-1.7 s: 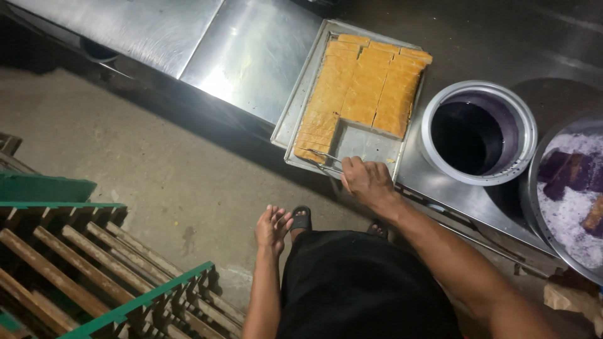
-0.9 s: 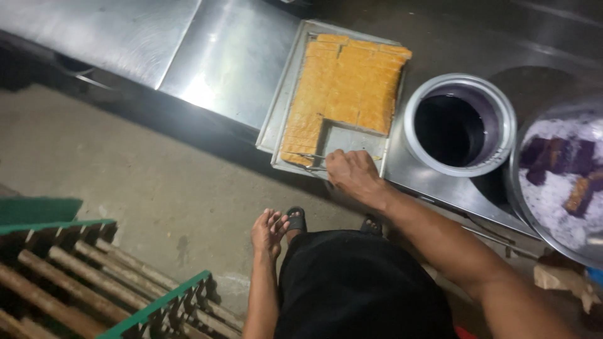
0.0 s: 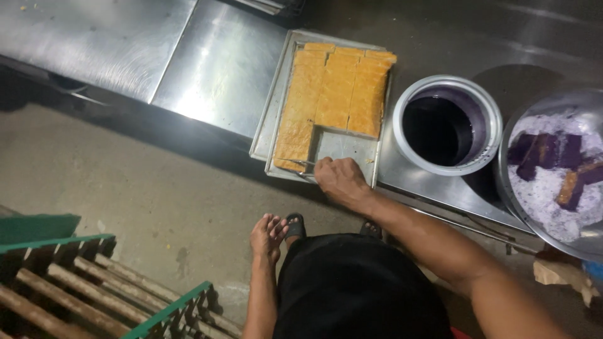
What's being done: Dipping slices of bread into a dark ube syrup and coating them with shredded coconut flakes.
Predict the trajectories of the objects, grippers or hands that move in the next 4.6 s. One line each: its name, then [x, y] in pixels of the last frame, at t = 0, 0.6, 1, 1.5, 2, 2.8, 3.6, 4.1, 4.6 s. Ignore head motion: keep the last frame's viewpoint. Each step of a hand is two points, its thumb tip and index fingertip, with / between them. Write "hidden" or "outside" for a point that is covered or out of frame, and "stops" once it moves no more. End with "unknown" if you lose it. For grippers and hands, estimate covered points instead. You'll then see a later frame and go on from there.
metal tongs: [303, 169] [321, 163] [470, 119] [453, 133] [449, 138] [452, 137] [468, 147] [470, 141] [462, 142]
metal baking tray with sliced golden bread slab: [328, 113] [328, 113] [328, 113] [328, 113] [328, 113] [328, 113] [329, 108] [336, 122] [338, 118]
bread slice: [290, 166] [289, 148] [442, 88] [437, 119] [434, 116] [431, 111] [447, 120] [450, 111] [445, 114]
left hand: [266, 216]/[271, 216] [268, 219]/[274, 218] [273, 214]/[277, 215] [272, 211]/[277, 211] [273, 216]/[278, 215] [267, 196]/[272, 194] [259, 154]/[264, 156] [277, 181]/[279, 178] [263, 218]/[268, 219]
right hand: [326, 175]/[328, 174] [339, 177]/[347, 173] [477, 140]/[491, 129] [459, 149]/[471, 151] [454, 153]/[466, 152] [458, 154]/[467, 150] [470, 162]/[476, 158] [469, 158]/[476, 151] [464, 160]/[472, 152]

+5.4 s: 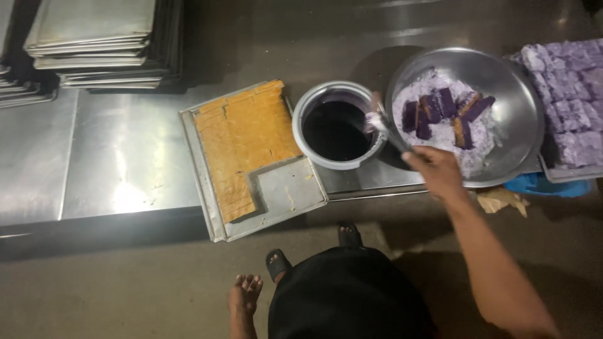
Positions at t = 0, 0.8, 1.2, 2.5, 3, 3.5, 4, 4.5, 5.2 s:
metal tongs: [396, 138] [465, 146] [456, 135] [484, 113] [491, 121] [349, 169] [254, 217] [245, 215] [241, 221]
bread slice: [375, 109] [452, 142] [446, 152] stops
left hand: [237, 278]/[244, 278] [240, 276]/[247, 275] [291, 217]/[291, 209] [328, 180]/[323, 157] [321, 186]/[321, 169] [241, 251]/[243, 239] [219, 316]/[219, 314] [227, 318]/[225, 314] [227, 314]/[226, 310]
right hand: [406, 156]/[409, 152] [465, 166]/[480, 160] [459, 153]/[473, 147] [489, 138]/[506, 132] [490, 147]/[508, 142] [354, 181]/[357, 163] [272, 221]/[274, 210] [265, 218]/[265, 205] [266, 211]/[269, 210]

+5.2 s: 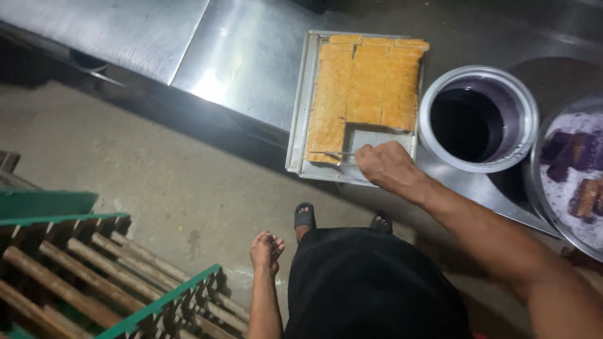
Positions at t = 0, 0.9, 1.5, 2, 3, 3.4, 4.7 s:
metal tongs: [337, 159] [496, 132] [493, 132] [488, 130] [494, 129] [498, 133] [516, 131]
bread slice: [325, 158] [483, 114] [496, 128] hidden hidden [475, 98] [499, 97]
left hand: [268, 235]/[267, 230] [304, 209]/[304, 204] [425, 148]/[423, 135] [413, 134]/[416, 126] [416, 139]/[417, 129] [421, 137]/[423, 129] [348, 163]/[349, 158]
right hand: [367, 161]/[370, 161] [504, 151]/[517, 150] [504, 149]/[507, 155] [498, 154]/[503, 159] [504, 146]/[513, 149] [506, 150]/[515, 146] [518, 154]/[529, 144]

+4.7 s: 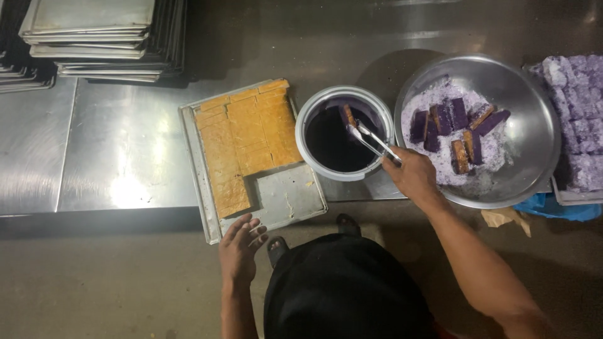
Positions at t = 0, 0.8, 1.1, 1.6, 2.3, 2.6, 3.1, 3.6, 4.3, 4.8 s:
metal tongs: [374, 142] [378, 145] [377, 152] [474, 181] [300, 172] [266, 197] [255, 205] [244, 206] [368, 136] [361, 140]
bread slice: [349, 120] [351, 120] [348, 129] [443, 161] [450, 170] stops
bread slice: hidden hidden hidden hidden [237, 209] [237, 209] [237, 209] [235, 208] [336, 126] [343, 136]
left hand: [247, 224]/[250, 216] [253, 218]/[257, 211] [253, 216]/[257, 209] [253, 218]/[255, 211] [234, 243]/[236, 233] [215, 262]/[217, 253] [211, 269]/[212, 260] [215, 264]/[216, 256] [228, 252]/[230, 245] [223, 248]/[224, 240]
right hand: [382, 161]/[389, 148] [384, 161]/[391, 150] [383, 168]/[388, 156] [486, 200]/[497, 185] [322, 184]/[321, 164] [284, 204]/[283, 189] [274, 203]/[278, 200] [267, 202]/[271, 201] [380, 150]/[386, 140] [370, 151]/[382, 150]

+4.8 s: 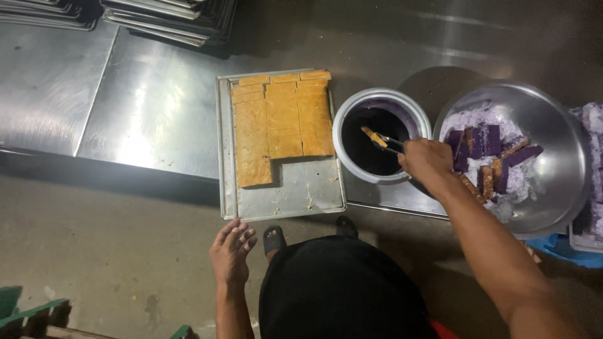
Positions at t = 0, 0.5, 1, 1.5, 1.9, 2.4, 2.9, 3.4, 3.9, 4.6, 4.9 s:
metal tongs: [392, 145] [390, 146] [390, 148] [390, 147] [390, 147] [392, 146] [401, 150] [401, 153] [400, 154] [479, 204] [484, 184]
bread slice: [374, 137] hidden hidden hidden hidden [368, 127] [382, 122] [381, 126] [381, 129] [462, 176] [460, 181]
left hand: [236, 228]/[237, 221] [241, 225]/[242, 218] [243, 223]/[245, 217] [244, 222]/[246, 215] [247, 221]/[248, 214] [247, 220]/[249, 214] [255, 215]/[257, 208] [260, 211]/[261, 204] [263, 210]/[265, 204] [278, 205]/[281, 201] [275, 205]/[277, 198]
right hand: [400, 157]/[411, 158] [400, 159]/[413, 160] [400, 160]/[411, 163] [400, 160]/[411, 162] [400, 160]/[412, 163] [402, 163]/[413, 160] [408, 169]/[418, 159] [407, 173]/[418, 161] [409, 175]/[418, 163] [492, 222]/[507, 214] [490, 207]/[505, 193]

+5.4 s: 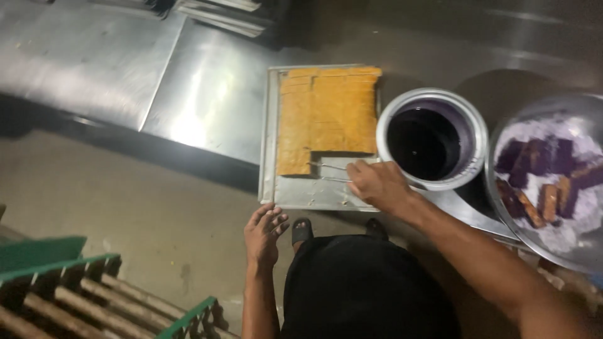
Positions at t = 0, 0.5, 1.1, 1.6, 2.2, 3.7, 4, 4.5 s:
metal tongs: [332, 172] [312, 174] [306, 176] [343, 168] [452, 152] [445, 155] [445, 153] [456, 154]
bread slice: [294, 170] [294, 170] [295, 173] [312, 156] [432, 138] hidden hidden [438, 125]
left hand: [270, 212]/[272, 205] [260, 226]/[261, 219] [271, 213]/[274, 205] [270, 218]/[273, 211] [321, 184]/[326, 177] [314, 195]/[313, 183] [314, 199]/[312, 188] [309, 202]/[309, 192]
right hand: [349, 185]/[353, 167] [337, 177]/[338, 177] [327, 175]/[332, 176] [363, 185]/[365, 169] [459, 168]/[471, 169] [454, 171]/[465, 174] [456, 172]/[469, 175] [463, 174]/[474, 163]

